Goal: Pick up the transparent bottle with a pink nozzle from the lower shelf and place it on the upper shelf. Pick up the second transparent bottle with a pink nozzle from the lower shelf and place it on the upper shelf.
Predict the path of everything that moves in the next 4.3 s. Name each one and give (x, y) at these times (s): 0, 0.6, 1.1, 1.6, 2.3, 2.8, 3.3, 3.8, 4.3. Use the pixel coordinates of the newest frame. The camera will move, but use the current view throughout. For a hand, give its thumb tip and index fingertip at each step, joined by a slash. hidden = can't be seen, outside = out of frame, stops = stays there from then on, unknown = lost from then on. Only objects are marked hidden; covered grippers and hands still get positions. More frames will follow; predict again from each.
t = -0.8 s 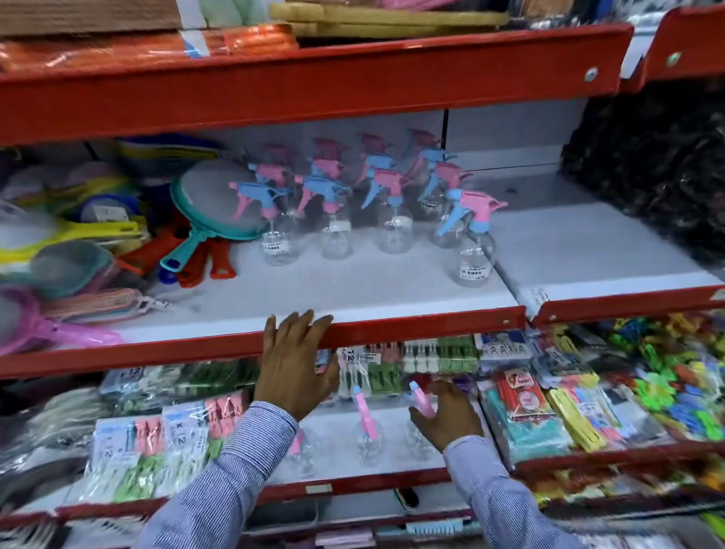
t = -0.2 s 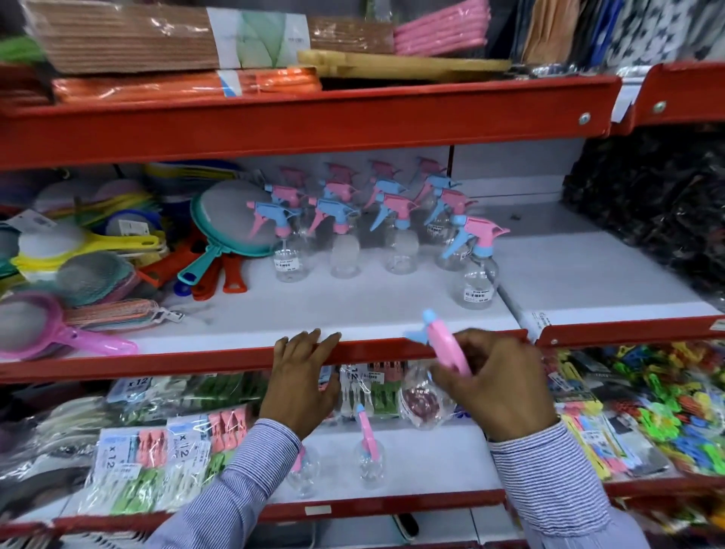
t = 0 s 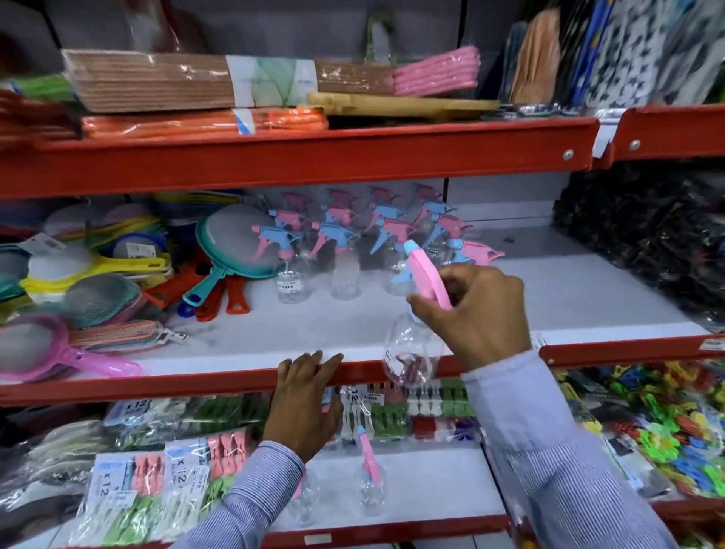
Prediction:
clear spray bottle with pink nozzle: (415, 326) (398, 297) (400, 297) (407, 290) stops
clear spray bottle with pink nozzle: (372, 478) (372, 478) (372, 478) (372, 478) (372, 478) (363, 473) (340, 367) (333, 299) (333, 296)
left hand: (337, 398)/(339, 356) (336, 392)/(338, 349) (337, 394)/(339, 350) (338, 394)/(340, 349) (316, 395)/(316, 350) (297, 401)/(303, 352) stops
right hand: (412, 296)/(421, 279) (394, 269)/(403, 267) (387, 282)/(413, 268) (403, 280)/(438, 257) (414, 346)/(425, 337) (353, 472)/(364, 464) (340, 350)/(356, 343) (331, 279)/(339, 275) (331, 276)/(349, 261)

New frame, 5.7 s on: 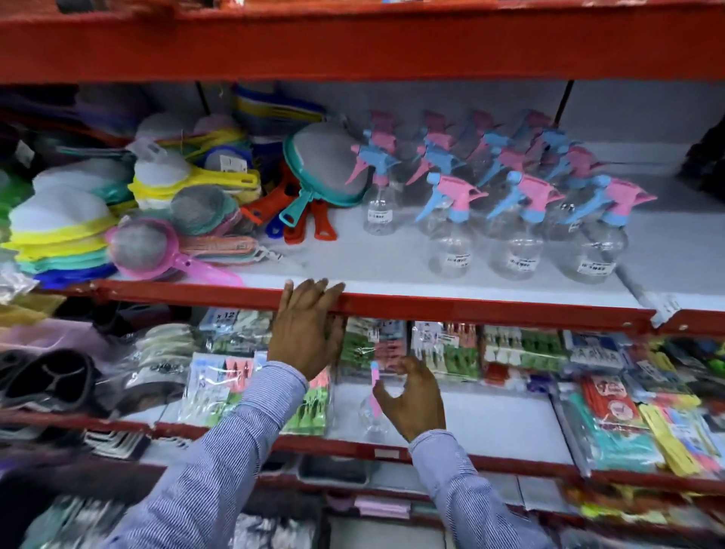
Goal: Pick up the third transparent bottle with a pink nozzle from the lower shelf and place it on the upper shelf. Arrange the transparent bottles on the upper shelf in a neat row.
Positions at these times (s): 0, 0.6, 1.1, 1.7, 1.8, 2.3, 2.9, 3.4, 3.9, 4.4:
clear spray bottle with pink nozzle: (375, 405) (370, 384) (360, 229) (366, 231) (366, 230) (364, 228) (374, 227) stops
left hand: (336, 325)/(339, 285) (326, 326)/(334, 283) (315, 326)/(323, 290) (315, 322)/(324, 288) (316, 321)/(324, 286) (324, 315)/(324, 283) (378, 265)/(362, 234) (380, 259)/(358, 231) (396, 266)/(393, 254) (452, 265)/(439, 244)
right hand: (378, 384)/(392, 368) (370, 377)/(376, 356) (357, 204)/(369, 200) (358, 207)/(384, 194) (361, 208)/(392, 188) (366, 215)/(396, 188) (389, 264)/(395, 249) (389, 261)/(399, 245) (464, 272)/(467, 264) (463, 267)/(462, 250)

